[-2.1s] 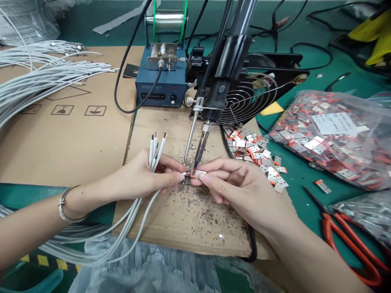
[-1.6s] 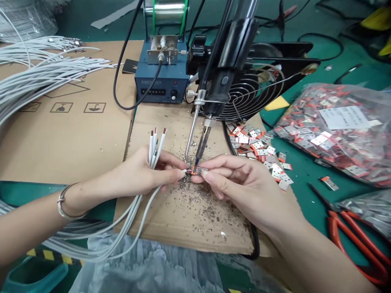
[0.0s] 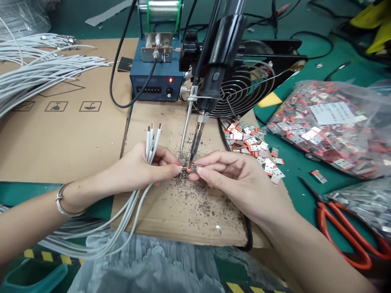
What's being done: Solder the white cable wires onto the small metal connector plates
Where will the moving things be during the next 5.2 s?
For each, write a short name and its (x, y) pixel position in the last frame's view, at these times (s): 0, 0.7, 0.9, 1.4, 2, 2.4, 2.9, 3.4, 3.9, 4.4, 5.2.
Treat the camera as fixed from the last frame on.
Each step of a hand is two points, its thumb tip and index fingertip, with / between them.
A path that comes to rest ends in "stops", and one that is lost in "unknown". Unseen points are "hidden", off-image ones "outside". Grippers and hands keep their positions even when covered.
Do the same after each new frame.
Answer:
bunch of white cables: (133, 203) (132, 202) (133, 202) (133, 202) (134, 202) (134, 202) (133, 203) (133, 204) (132, 208) (106, 290) outside
small metal and orange connector: (193, 168) (192, 167) (192, 168) (193, 169) (191, 169) (191, 169) (193, 170) (191, 171) (190, 174) (217, 267) hidden
left hand: (182, 169)/(178, 175) (181, 169)/(177, 174) (181, 170)/(177, 175) (182, 171)/(180, 176) (181, 170)/(179, 176) (181, 171)/(178, 176) (180, 173)/(180, 177) (182, 172)/(178, 177) (180, 178)/(175, 183) (178, 260)/(184, 257) (174, 274)/(185, 268)
right hand: (193, 170)/(194, 168) (190, 168)/(191, 165) (190, 167)/(191, 165) (194, 171)/(193, 166) (193, 170)/(192, 167) (191, 170)/(192, 167) (193, 171)/(192, 169) (192, 172)/(193, 170) (193, 177)/(192, 175) (219, 269)/(218, 271) (188, 289)/outside

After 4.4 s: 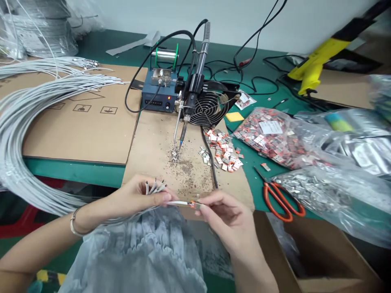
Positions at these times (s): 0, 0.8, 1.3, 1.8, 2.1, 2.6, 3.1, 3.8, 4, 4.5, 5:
bunch of white cables: (125, 218) (99, 226) (101, 225) (97, 228) (96, 226) (99, 227) (100, 230) (97, 232) (100, 229) (104, 228) (102, 222)
left hand: (172, 199)/(175, 205) (169, 210)/(176, 216) (173, 239)/(170, 254) (171, 222)/(169, 229) (167, 223)/(170, 223) (172, 215)/(166, 229) (173, 221)/(172, 227) (174, 225)/(171, 241) (175, 226)/(171, 245) (179, 228)/(173, 246) (178, 219)/(172, 224)
right hand: (196, 204)/(196, 207) (178, 221)/(172, 222) (188, 234)/(193, 247) (179, 221)/(174, 221) (182, 219)/(176, 219) (171, 213)/(169, 216) (180, 213)/(181, 225) (175, 226)/(181, 237) (175, 225)/(178, 230) (180, 226)/(184, 235) (177, 216)/(179, 217)

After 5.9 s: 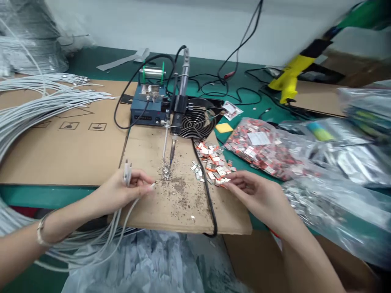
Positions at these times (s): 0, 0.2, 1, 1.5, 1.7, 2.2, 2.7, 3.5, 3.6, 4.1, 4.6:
bunch of white cables: (117, 220) (119, 212) (126, 195) stops
small metal and orange connector: (224, 181) (202, 179) (173, 168) stops
left hand: (155, 190)/(151, 189) (159, 179)/(158, 179) (164, 172)/(168, 174) (165, 173)/(168, 173) (165, 173)/(168, 174) (165, 173)/(168, 174) (165, 173)/(166, 175) stops
right hand: (222, 183)/(224, 181) (203, 181)/(204, 179) (170, 169)/(172, 169) stops

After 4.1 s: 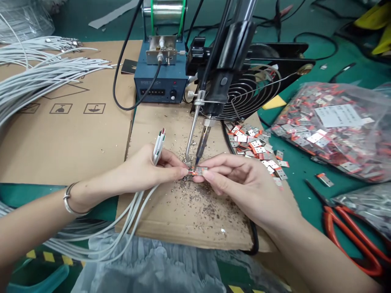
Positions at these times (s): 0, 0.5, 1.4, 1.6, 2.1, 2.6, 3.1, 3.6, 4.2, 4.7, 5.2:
bunch of white cables: (136, 203) (136, 203) (136, 204) (137, 204) (137, 205) (136, 206) (117, 261) (116, 269) (131, 215) stops
small metal and orange connector: (200, 171) (199, 171) (198, 171) (198, 171) (199, 172) (197, 174) (205, 222) (200, 219) (195, 176) (198, 173) (199, 175)
left hand: (188, 173)/(187, 178) (188, 172)/(185, 179) (188, 174)/(183, 178) (188, 173)/(183, 177) (188, 174)/(184, 179) (186, 176)/(183, 179) (196, 224)/(196, 222) (195, 221)/(193, 220) (186, 177)/(183, 181) (187, 174)/(183, 179) (188, 174)/(184, 179)
right hand: (198, 174)/(198, 168) (197, 172)/(198, 168) (196, 171)/(197, 168) (197, 171)/(197, 169) (198, 172)/(197, 169) (197, 172)/(196, 171) (219, 219)/(204, 210) (206, 218)/(198, 213) (194, 180)/(197, 175) (197, 177)/(198, 172) (199, 179)/(198, 174)

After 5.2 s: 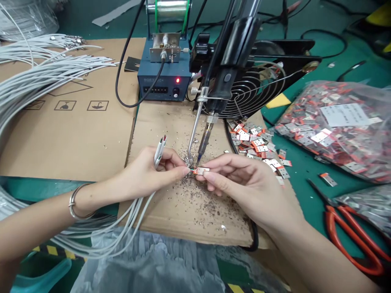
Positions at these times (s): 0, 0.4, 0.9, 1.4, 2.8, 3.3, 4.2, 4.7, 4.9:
bunch of white cables: (136, 208) (136, 207) (130, 234) (49, 274) outside outside outside outside outside
small metal and orange connector: (201, 171) (200, 171) (200, 195) outside hidden hidden hidden hidden hidden
left hand: (190, 171)/(185, 176) (189, 170)/(184, 175) (191, 194)/(185, 200) (175, 255)/(192, 254) outside outside outside outside outside
right hand: (200, 176)/(200, 170) (203, 176)/(205, 171) (203, 197)/(202, 196) outside/(259, 280) outside/(204, 292) outside outside unknown

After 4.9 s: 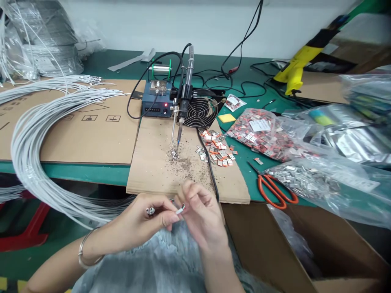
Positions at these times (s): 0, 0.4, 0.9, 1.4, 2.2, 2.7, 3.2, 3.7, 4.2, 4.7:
bunch of white cables: (109, 212) (109, 214) (110, 207) (107, 198) (136, 173) (142, 169) (144, 166) (145, 166) (144, 167) (144, 169)
small metal and orange connector: hidden hidden hidden hidden (213, 139) (180, 150) stops
left hand: (178, 213)/(176, 226) (174, 210)/(173, 218) (175, 206)/(171, 217) (166, 189)/(162, 199) (169, 152)/(166, 157) (175, 151)/(172, 155) stops
right hand: (188, 200)/(187, 206) (177, 205)/(180, 211) (174, 202)/(176, 203) (192, 178)/(190, 175) (211, 141)/(210, 144) (178, 149)/(180, 150) stops

